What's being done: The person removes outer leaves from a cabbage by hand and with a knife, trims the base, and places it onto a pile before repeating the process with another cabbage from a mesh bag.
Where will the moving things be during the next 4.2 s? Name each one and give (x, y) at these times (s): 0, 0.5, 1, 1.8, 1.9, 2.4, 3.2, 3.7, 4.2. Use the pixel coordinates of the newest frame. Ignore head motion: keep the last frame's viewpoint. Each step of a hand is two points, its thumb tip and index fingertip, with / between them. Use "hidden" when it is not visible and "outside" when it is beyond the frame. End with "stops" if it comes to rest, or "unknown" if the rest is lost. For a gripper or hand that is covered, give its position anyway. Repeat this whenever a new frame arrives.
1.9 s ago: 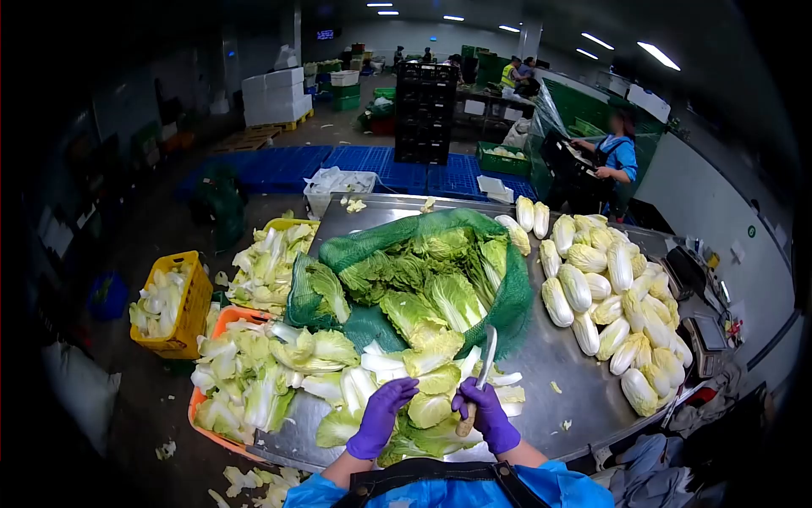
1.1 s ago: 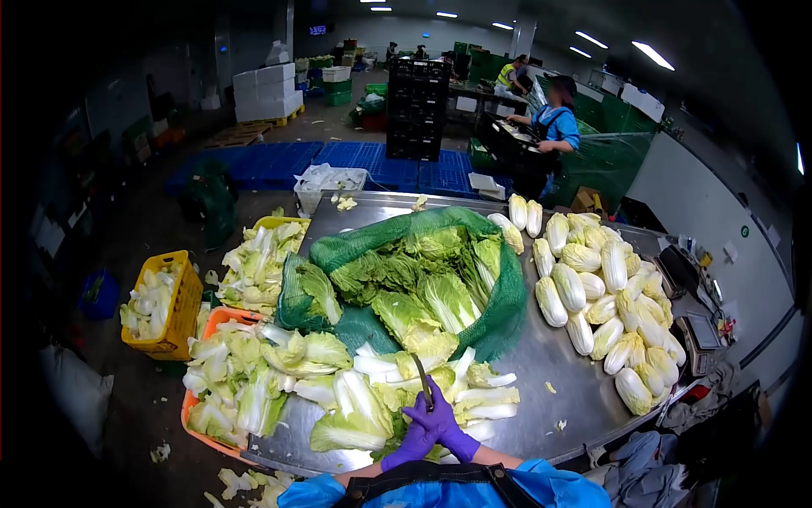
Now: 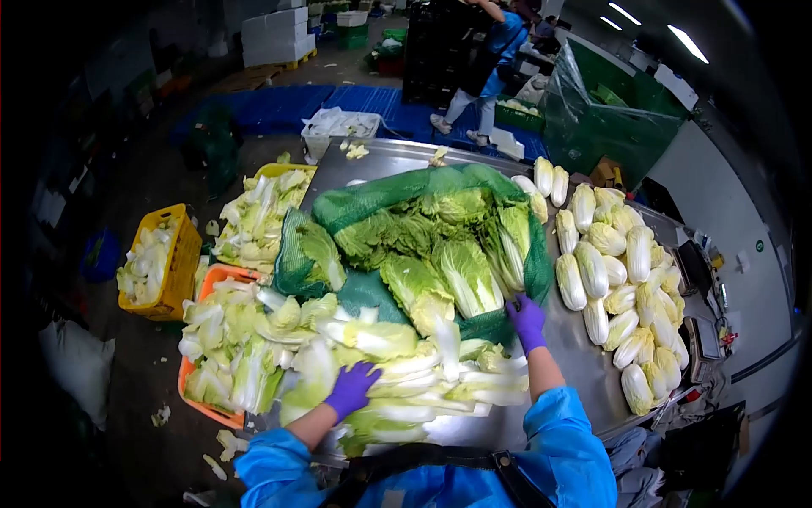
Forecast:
curved knife with wooden handle: (511, 295) (501, 304) (499, 312) (504, 310) (503, 310) (492, 342) (481, 361) (463, 379) (532, 368)
napa cabbage: (468, 278) (468, 278) (468, 278) (470, 280) (470, 281) (462, 305) (430, 370) (395, 388) (371, 399)
bunch of loose cabbage leaves: (324, 375) (246, 318) (260, 338) stops
left hand: (368, 399)/(379, 372) (259, 341)/(261, 330) (456, 329)/(458, 306) (469, 300)/(467, 299) (461, 300)/(462, 300) (435, 314)/(441, 312) (429, 401)/(403, 360) (376, 412)/(362, 381) (333, 417)/(320, 393)
right hand: (506, 303)/(518, 295) (483, 302)/(493, 297) (483, 307)/(494, 297) (486, 305)/(488, 306) (487, 303)/(488, 306) (478, 340)/(472, 349) (447, 380)/(458, 352) (428, 396)/(434, 388) (516, 360)/(517, 359)

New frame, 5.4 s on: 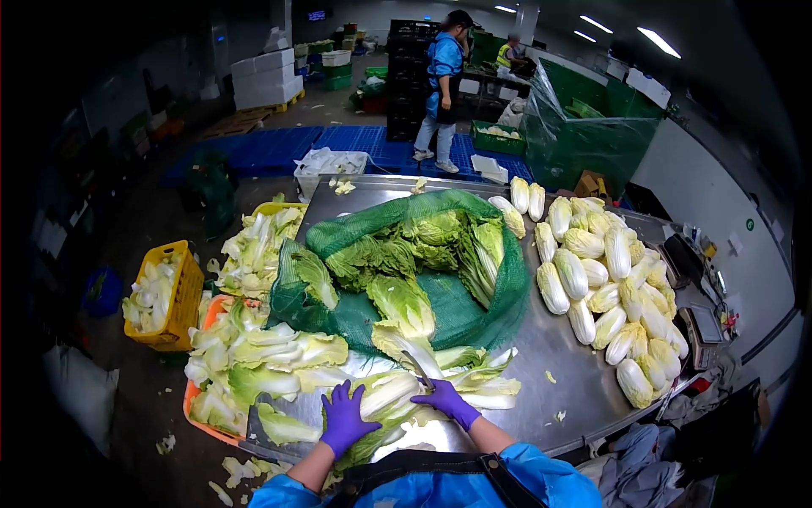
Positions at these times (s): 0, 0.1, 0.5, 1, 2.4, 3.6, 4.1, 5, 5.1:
curved knife with wooden handle: (424, 378) (425, 379) (432, 392) (433, 369) (417, 392) (458, 364) (424, 359) (429, 349) (429, 350)
napa cabbage: (378, 406) (380, 407) (385, 414) (379, 414) (376, 410) (384, 384) (397, 385) (401, 380) (402, 380)
left hand: (380, 425)/(360, 388) (380, 425)/(360, 386) (381, 429)/(368, 391) (369, 414)/(357, 386) (370, 419)/(354, 386) (384, 386)/(366, 363) (392, 374)/(382, 364) (387, 365)/(380, 355) (389, 366)/(381, 356)
right hand: (412, 401)/(418, 380) (416, 401)/(417, 380) (439, 406)/(423, 390) (433, 387)/(431, 368) (421, 411)/(425, 404) (445, 382)/(450, 371) (405, 384)/(411, 368) (409, 375)/(413, 362) (411, 375)/(414, 364)

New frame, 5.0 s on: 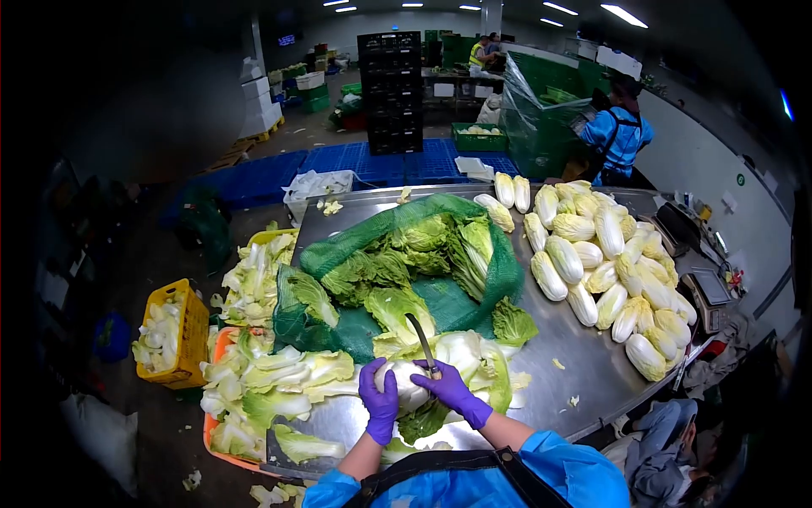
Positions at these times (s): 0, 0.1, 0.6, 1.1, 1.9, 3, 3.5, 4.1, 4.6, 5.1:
curved knife with wooden handle: (428, 352) (428, 352) (428, 345) (413, 370) (413, 395) (409, 371) (432, 380) (481, 335) (437, 361) (419, 390)
napa cabbage: (405, 385) (405, 385) (398, 384) (396, 392) (384, 403) (332, 400) (352, 395) (365, 423) (363, 414) (365, 401)
left hand: (388, 372)/(381, 363) (391, 373)/(382, 363) (366, 412)/(362, 401) (406, 412)/(393, 363) (402, 420)/(375, 382) (305, 429)/(285, 369) (288, 394)/(293, 366) (338, 406)/(344, 394) (327, 412)/(342, 389) (324, 392)/(339, 379)
right hand: (412, 379)/(415, 366) (413, 378)/(416, 368) (411, 369)/(413, 361) (402, 398)/(403, 374) (401, 419)/(408, 387) (405, 411)/(406, 375) (424, 414)/(410, 394) (460, 349)/(460, 343) (427, 385)/(426, 377) (408, 425)/(404, 399)

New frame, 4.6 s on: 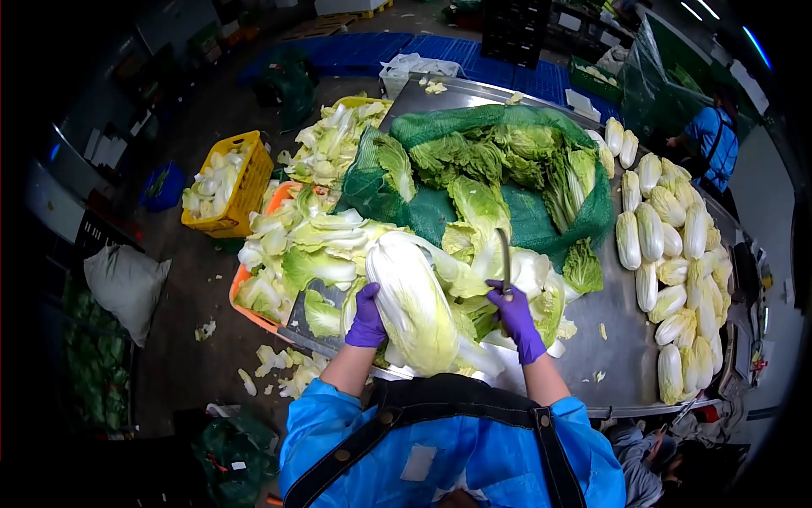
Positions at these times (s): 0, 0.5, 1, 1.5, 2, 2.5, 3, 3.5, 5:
curved knife with wooden handle: (506, 273) (483, 296) (534, 269) (461, 308) (496, 291) (516, 296) (580, 291) (497, 304) (554, 238)
napa cabbage: (412, 302) (420, 288) (418, 305) (441, 313) (429, 310) (413, 292) (362, 275) (412, 271) (388, 316)
left hand: (376, 289)/(399, 269) (379, 266)/(399, 257) (411, 283)/(415, 266) (446, 331)/(436, 291) (432, 339)/(424, 287) (417, 309)/(400, 267) (304, 274)/(318, 251) (350, 265)/(380, 240) (344, 290)/(389, 269)
right hand: (488, 294)/(488, 285) (457, 330)/(463, 300) (513, 287)/(515, 269) (483, 317)/(475, 303) (493, 307)/(489, 296) (480, 313)/(484, 291) (561, 286)/(580, 269) (460, 328)/(469, 289) (543, 242)/(555, 230)

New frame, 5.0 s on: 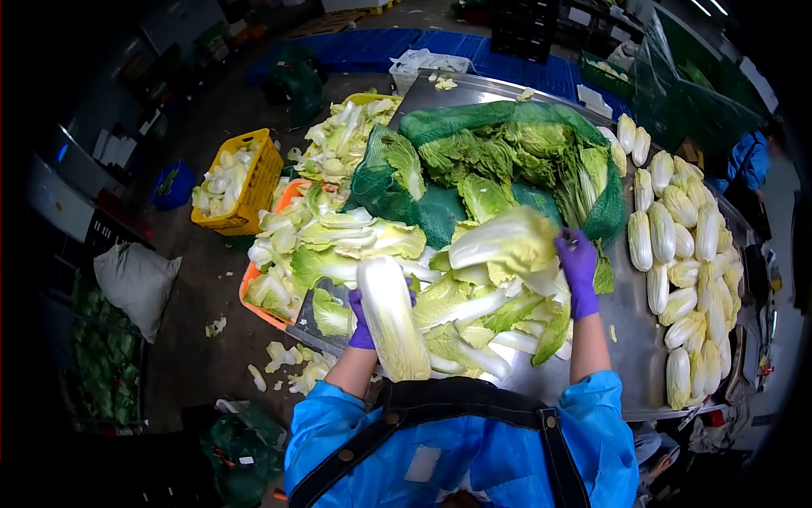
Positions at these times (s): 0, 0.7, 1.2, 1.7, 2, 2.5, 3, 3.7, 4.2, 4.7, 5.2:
curved knife with wooden handle: (565, 239) (483, 303) (509, 300) (560, 280) (482, 312) (543, 320) (704, 299) (609, 257) (584, 263) (594, 254) (605, 246)
napa cabbage: (393, 320) (408, 279) (418, 275) (396, 291) (405, 287) (510, 282) (700, 278) (728, 276) stops
left hand: (351, 292)/(397, 271) (353, 266)/(388, 243) (371, 267)/(390, 251) (351, 272)/(399, 246) (358, 267)/(403, 238) (467, 269)/(487, 255) (423, 322)/(439, 306) (427, 333)/(436, 317) (450, 304)/(460, 286) (558, 235)/(566, 233) (592, 204)/(585, 199)
right hand: (553, 243)/(566, 231) (454, 340)/(472, 282) (476, 324)/(480, 316) (544, 283)/(528, 267) (461, 333)/(454, 312) (538, 326)/(521, 313) (708, 282)/(709, 281) (597, 266)/(596, 257) (569, 274)/(571, 263) (590, 222)/(593, 225) (626, 217)/(612, 225)

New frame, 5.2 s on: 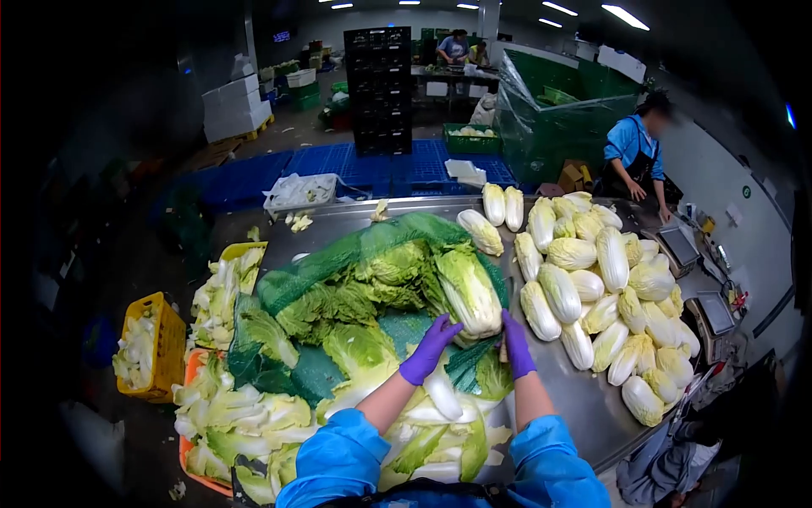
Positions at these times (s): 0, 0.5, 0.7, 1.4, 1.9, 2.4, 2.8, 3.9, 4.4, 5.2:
curved knife with wooden handle: (493, 350) (501, 337) (509, 355) (436, 445) (510, 403) (524, 406) (446, 430) (435, 457) (434, 457) (421, 432)
napa cabbage: (468, 292) (449, 304) (449, 331) (393, 450) (389, 460) (394, 466) (392, 473) (382, 464) (382, 460) (383, 453)
left hand: (457, 325)/(452, 315) (451, 319)/(447, 313) (448, 357)/(451, 348) (385, 486)/(347, 440) (395, 494)/(382, 459) (398, 501)/(390, 465) (397, 505)/(377, 469) (382, 489)/(359, 458) unknown
right hand: (506, 310)/(496, 322) (491, 325)/(491, 324) (498, 350)/(496, 350) (424, 471)/(428, 450) (481, 414)/(486, 410) (507, 420)/(518, 415) (437, 449)/(432, 441) (443, 471)/(447, 466) (442, 472)/(448, 468) (432, 446)/(431, 442)

